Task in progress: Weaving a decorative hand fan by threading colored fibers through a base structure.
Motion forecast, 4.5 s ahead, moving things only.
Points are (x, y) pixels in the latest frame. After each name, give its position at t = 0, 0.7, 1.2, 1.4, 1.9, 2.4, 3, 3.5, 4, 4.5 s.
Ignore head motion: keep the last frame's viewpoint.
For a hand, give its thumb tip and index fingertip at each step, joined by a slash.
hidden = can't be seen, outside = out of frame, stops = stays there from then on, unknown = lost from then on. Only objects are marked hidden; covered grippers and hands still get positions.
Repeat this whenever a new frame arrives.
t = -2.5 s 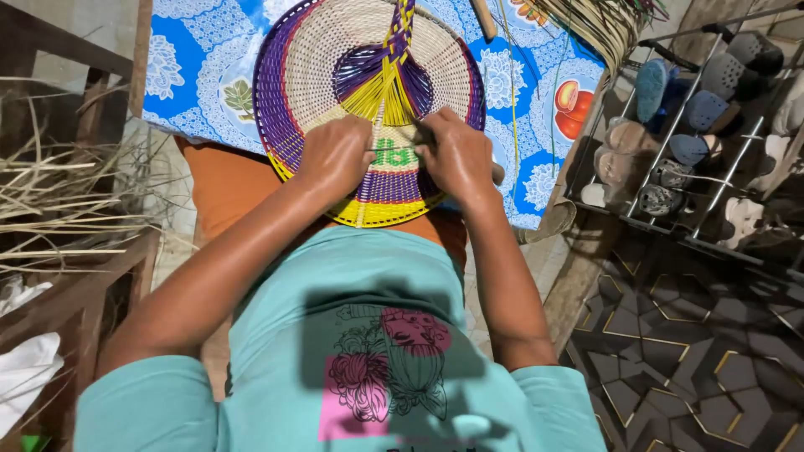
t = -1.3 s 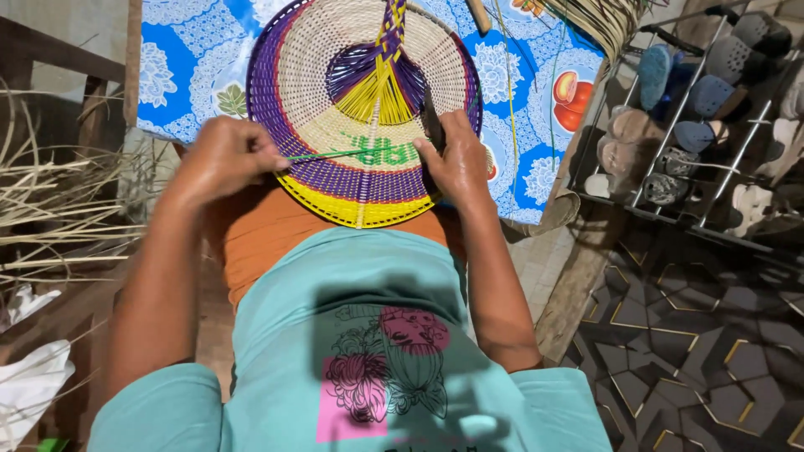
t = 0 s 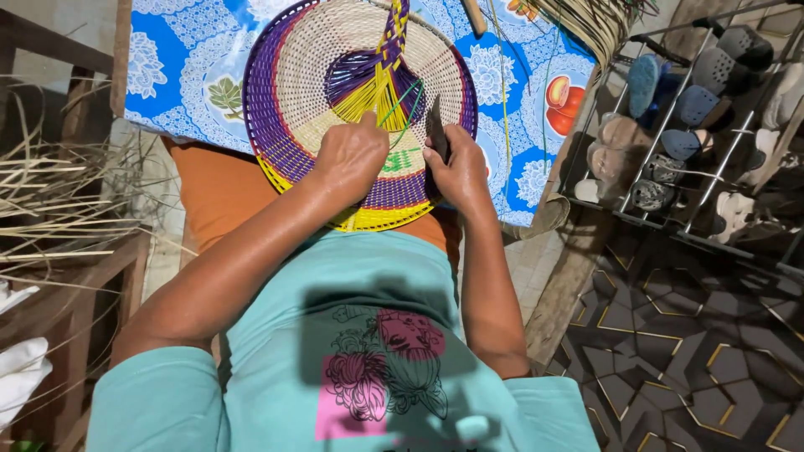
dark-bladed knife: (437, 132) (456, 127) (468, 136) (460, 138) (441, 170) (416, 182) (411, 180) (411, 179) (518, 181) (466, 139)
thin green fiber strand: (408, 107) (399, 101) (398, 98) (399, 98) (401, 99) (422, 115) (420, 115) (374, 127) (395, 138) (415, 150)
left hand: (370, 151)/(372, 151) (362, 161)/(361, 154) (362, 160)/(362, 155) (362, 160)/(362, 155) (358, 161)/(362, 155) (371, 157)/(374, 148) (373, 158)/(375, 149) (371, 129)/(355, 134) (407, 205)/(392, 217) (361, 155)/(386, 147)
right hand: (424, 152)/(430, 144) (456, 138)/(446, 139) (469, 150)/(460, 147) (464, 154)/(455, 147) (445, 174)/(433, 148) (418, 186)/(402, 168) (417, 187)/(403, 176) (424, 187)/(406, 184) (491, 181)/(491, 179) (437, 145)/(453, 151)

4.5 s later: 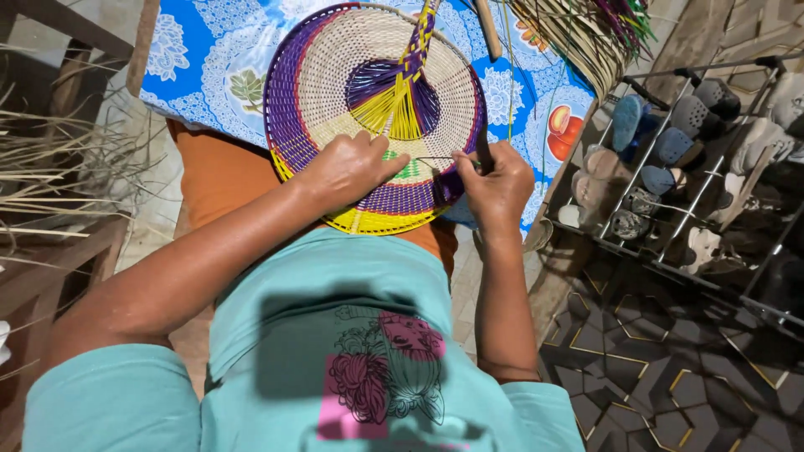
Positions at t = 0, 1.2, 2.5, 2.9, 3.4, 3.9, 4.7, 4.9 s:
round woven purple and yellow hand fan: (376, 116) (381, 114) (386, 115) (389, 117) (383, 117) (383, 114) (387, 118) (392, 121)
dark-bladed knife: (484, 153) (486, 139) (441, 152) (478, 160) (464, 151) (470, 146) (433, 148) (434, 151)
thin green fiber strand: (433, 158) (437, 156) (394, 160) (436, 160) (430, 160) (432, 158) (402, 158) (368, 159)
left hand: (379, 158)/(404, 153) (380, 160)/(408, 157) (374, 168)/(357, 169) (412, 166)/(410, 165) (380, 164)/(396, 162) (378, 161)/(395, 160) (377, 165)/(367, 160) (326, 160)/(316, 161)
right hand: (455, 155)/(471, 163) (459, 154)/(478, 156) (406, 155)/(444, 149) (447, 163)/(460, 167) (448, 162)/(458, 174) (453, 164)/(469, 171) (426, 163)/(428, 149) (426, 167)/(431, 147)

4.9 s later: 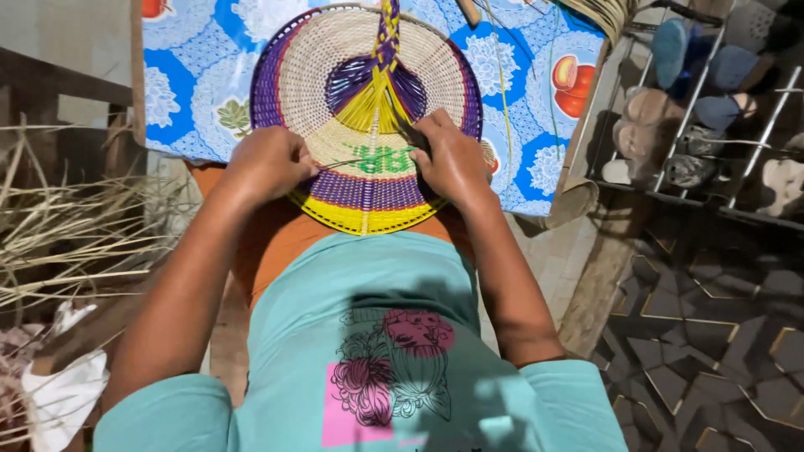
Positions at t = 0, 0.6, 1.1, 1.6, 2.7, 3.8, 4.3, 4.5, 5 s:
round woven purple and yellow hand fan: (367, 117) (368, 115) (364, 114) (360, 114) (360, 112) (353, 114) (351, 115) (353, 115) (338, 115)
dark-bladed knife: (417, 138) (431, 126) (440, 123) (439, 120) (440, 119) (411, 173) (410, 173) (410, 174) (418, 193)
thin green fiber strand: (354, 159) (360, 158) (301, 154) (278, 143) (274, 139) (385, 246) (398, 234) (402, 232) (409, 180)
left hand: (312, 169)/(304, 172) (321, 171)/(317, 170) (227, 157)/(219, 156) (195, 132)/(185, 137) (176, 132)/(174, 142) (398, 330)/(395, 326) (426, 344)/(419, 340) (441, 347)/(430, 339) (417, 218)/(410, 211)
right hand: (412, 156)/(413, 134) (403, 149)/(430, 134) (427, 137)/(440, 143) (425, 134)/(430, 140) (426, 133)/(432, 141) (422, 178)/(403, 163) (421, 179)/(414, 183) (422, 183)/(410, 176) (391, 213)/(410, 192)

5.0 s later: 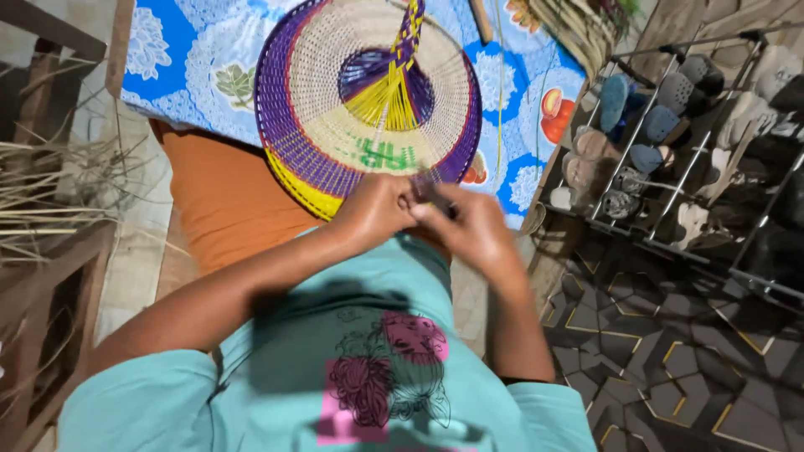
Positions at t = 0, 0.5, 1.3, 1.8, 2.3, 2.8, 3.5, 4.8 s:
dark-bladed knife: (436, 197) (468, 136) (469, 122) (463, 125) (442, 126) (439, 130) (459, 147) (439, 148)
thin green fiber strand: (428, 184) (430, 145) (425, 144) (423, 146) (410, 146) (398, 147) (416, 148) (416, 152)
left hand: (421, 221)/(414, 214) (377, 155)/(386, 154) (373, 154)/(403, 144) (376, 156)/(397, 149) (378, 155)/(384, 143) (374, 155)/(361, 155) (382, 157)/(370, 157) (373, 151)/(384, 153)
right hand: (410, 213)/(425, 196) (449, 146)/(468, 154) (442, 138)/(460, 147) (442, 146)/(455, 150) (420, 146)/(437, 149) (422, 143)/(431, 141) (432, 154)/(429, 141) (433, 159)/(442, 168)

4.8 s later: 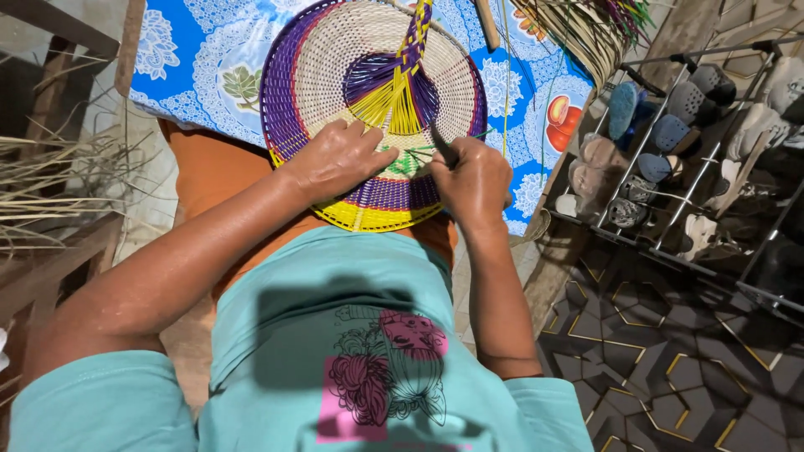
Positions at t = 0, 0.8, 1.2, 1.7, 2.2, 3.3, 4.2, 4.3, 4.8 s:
dark-bladed knife: (445, 149) (433, 131) (428, 140) (435, 131) (456, 130) (459, 126) (460, 121) (456, 128) (425, 168)
thin green fiber strand: (421, 153) (397, 146) (361, 152) (369, 147) (352, 143) (297, 119) (303, 120) (320, 139) (433, 230)
left hand: (378, 151)/(390, 153) (377, 148)/(374, 137) (324, 148)/(311, 149) (332, 146)/(323, 146) (297, 145)/(289, 143) (218, 91)/(202, 97) (234, 98)/(217, 99) (267, 136)/(265, 131) (412, 286)/(404, 278)
right hand: (438, 160)/(447, 170) (410, 151)/(432, 155) (418, 158)/(424, 147) (411, 150)/(437, 135) (439, 145)/(447, 144) (443, 137)/(447, 139) (457, 127)/(458, 145) (463, 140)/(456, 147) (434, 175)/(417, 156)

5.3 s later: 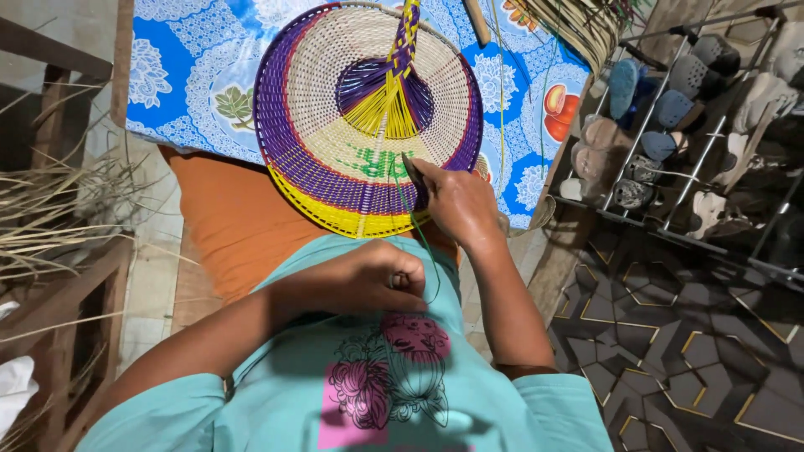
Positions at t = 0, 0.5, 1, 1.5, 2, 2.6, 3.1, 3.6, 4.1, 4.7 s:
dark-bladed knife: (420, 178) (416, 178) (420, 180) (448, 227) (471, 148) (458, 140) (469, 128) (466, 129) (436, 136) (438, 134)
thin green fiber strand: (428, 251) (415, 235) (473, 279) (448, 214) (424, 154) (420, 154) (420, 148) (417, 152) (401, 151) (366, 152)
left hand: (424, 305)/(421, 306) (432, 326)/(430, 322) (451, 318)/(440, 325) (420, 234)/(413, 233) (370, 155)/(388, 153) (371, 157)/(392, 155) (372, 158)/(395, 153) (374, 160)/(389, 155) (376, 158)/(382, 138) (324, 161)/(310, 160)
right hand: (430, 182)/(412, 164) (426, 183)/(411, 177) (434, 186)/(419, 174) (419, 233)/(434, 243) (444, 157)/(466, 163) (442, 155)/(454, 161) (443, 148)/(458, 154) (443, 151)/(456, 157) (412, 150)/(430, 150) (424, 147)/(436, 147)

